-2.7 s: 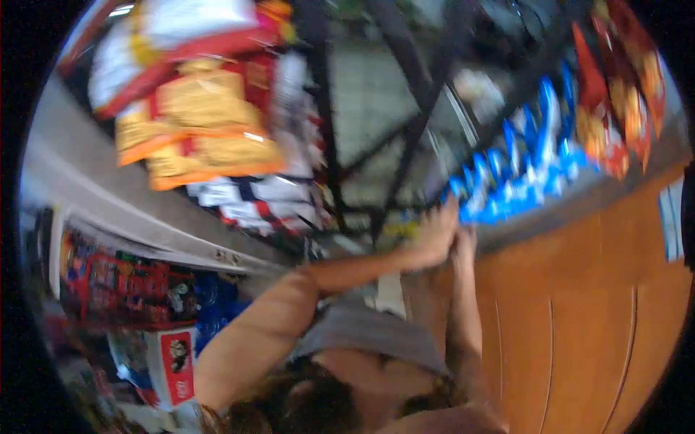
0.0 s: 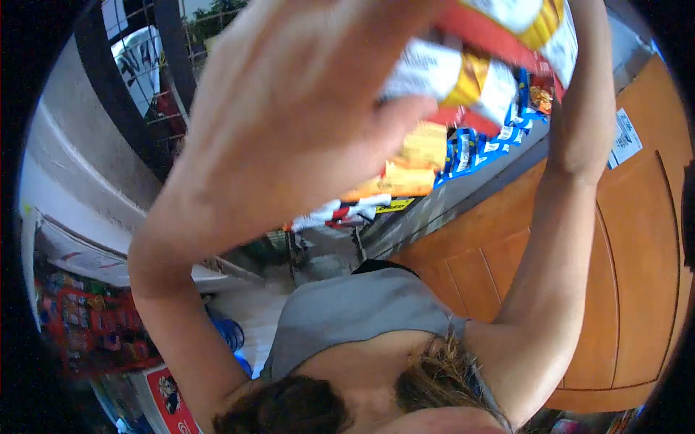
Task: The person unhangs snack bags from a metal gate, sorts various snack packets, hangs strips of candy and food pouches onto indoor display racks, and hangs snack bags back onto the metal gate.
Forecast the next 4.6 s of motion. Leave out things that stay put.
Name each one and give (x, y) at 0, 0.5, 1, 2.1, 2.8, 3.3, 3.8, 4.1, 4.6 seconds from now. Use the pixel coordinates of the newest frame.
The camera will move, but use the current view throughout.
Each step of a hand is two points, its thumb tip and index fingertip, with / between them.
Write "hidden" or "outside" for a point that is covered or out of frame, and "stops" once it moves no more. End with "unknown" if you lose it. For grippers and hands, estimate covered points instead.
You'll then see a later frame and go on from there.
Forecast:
strip of white, orange and black snack bags: hidden (526, 158) (517, 112) hidden (465, 114) (469, 98) (478, 94) (505, 102) (505, 102)

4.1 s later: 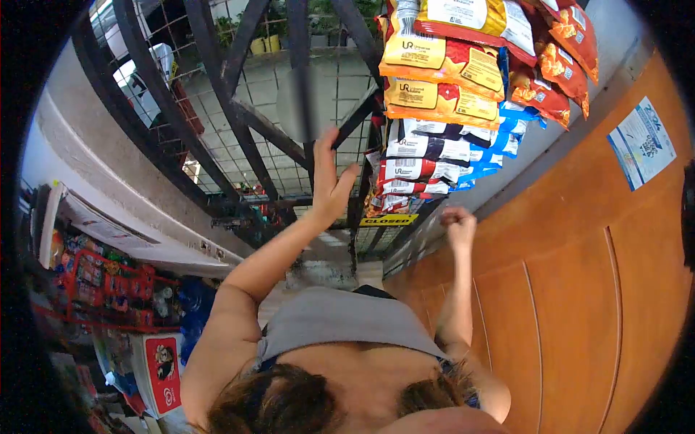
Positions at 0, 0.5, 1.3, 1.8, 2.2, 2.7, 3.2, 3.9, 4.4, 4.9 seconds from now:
strip of red, yellow and gold snack bags: hidden hidden (291, 418) (291, 418) (291, 418) (291, 418) (291, 418) (290, 422) (287, 418) (287, 392)
left hand: (359, 170)/(337, 132) (381, 144)/(396, 100) (284, 371)/(282, 366) (313, 392)/(315, 394) (308, 397)/(303, 399) (296, 413)/(294, 418) outside outside stops
right hand: (444, 210)/(443, 208) (475, 152)/(498, 140) (260, 285)/(245, 287) (263, 335)/(252, 344) (246, 302)/(235, 304) (239, 337)/(230, 341) (277, 426)/(274, 424) outside outside (266, 406)/(265, 406)

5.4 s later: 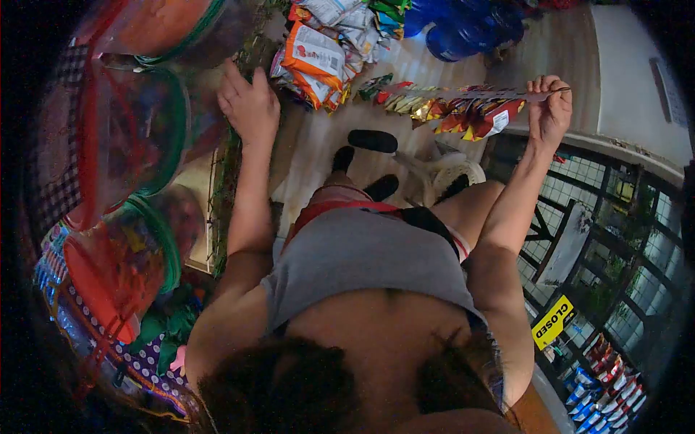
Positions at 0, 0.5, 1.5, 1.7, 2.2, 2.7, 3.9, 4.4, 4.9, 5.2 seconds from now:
strip of red, yellow and gold snack bags: (465, 111) (494, 144) (552, 140) (538, 145) (514, 168) (504, 173) (500, 175) (558, 206) (632, 212) (635, 235)
strip of green, blue and white snack bags: (389, 13) (389, 13) (389, 13) (389, 13) outside outside (449, 19) (492, 58) (649, 121) hidden
left hand: (266, 88)/(257, 69) (300, 67)/(290, 45) (663, 166)/(657, 163) (626, 139)/(627, 136) outside outside outside (587, 38)/(579, 28) unknown
right hand: (558, 95)/(553, 89) (581, 120)/(580, 119) (661, 166)/(660, 160) (642, 156)/(642, 150) (607, 168)/(604, 166) (599, 179)/(596, 178) (595, 184)/(593, 182) (667, 246)/(665, 243) unknown

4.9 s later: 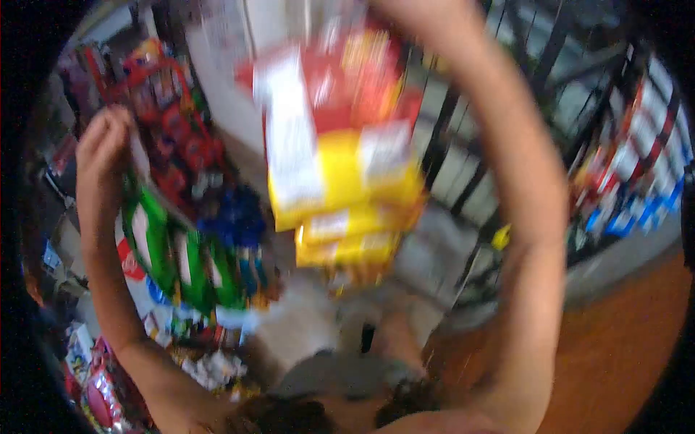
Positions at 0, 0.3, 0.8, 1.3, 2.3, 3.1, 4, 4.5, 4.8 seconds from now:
strip of red, yellow and gold snack bags: (342, 190) (368, 194) (436, 22) outside outside outside outside outside outside
strip of green, blue and white snack bags: (190, 266) (197, 176) outside outside outside outside outside (368, 4) (368, 7)

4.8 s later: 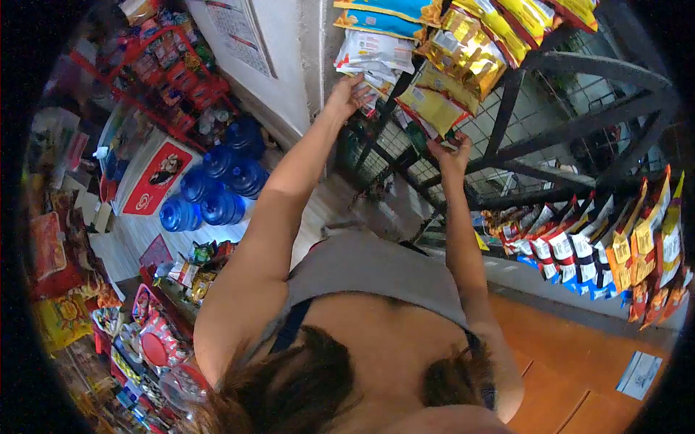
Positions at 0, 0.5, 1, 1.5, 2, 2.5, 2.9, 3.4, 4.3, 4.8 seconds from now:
strip of red, yellow and gold snack bags: (469, 52) (467, 58) (458, 43) (479, 40) (414, 120) (414, 120) (414, 120) (414, 120) hidden hidden
left hand: (362, 76)/(355, 73) (417, 110)/(405, 99) (399, 106)/(391, 100) (438, 83)/(436, 51) (302, 233)/(294, 220) (282, 320)/(278, 319) (283, 327)/(278, 325) (247, 311)/(238, 307) (189, 288)/(180, 290) (181, 285)/(178, 288)
right hand: (431, 141)/(452, 133) (431, 141)/(445, 134) (432, 127)/(434, 116) (464, 104)/(491, 91) (343, 134)/(350, 119) (278, 224)/(269, 217) (285, 234)/(273, 231) (305, 188)/(296, 182) (204, 262)/(199, 263) (211, 228)/(207, 228)

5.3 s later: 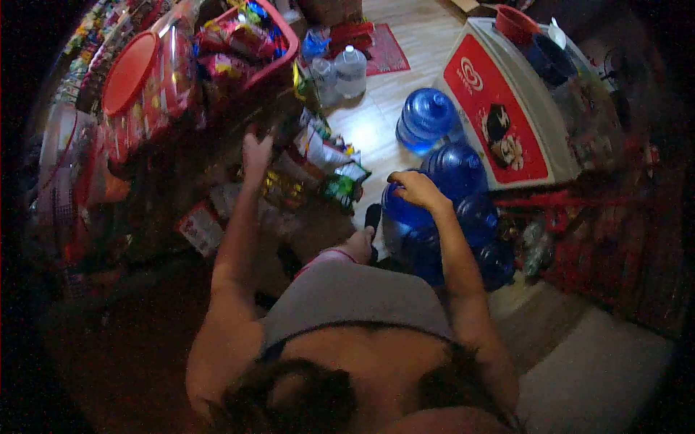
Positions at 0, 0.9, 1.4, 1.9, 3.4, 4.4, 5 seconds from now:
left hand: (272, 132)/(262, 123) (314, 121)/(314, 106) (361, 37)/(356, 38) outside outside outside outside
right hand: (396, 193)/(391, 179) (353, 78)/(345, 75) (395, 29)/(388, 28) outside outside outside outside

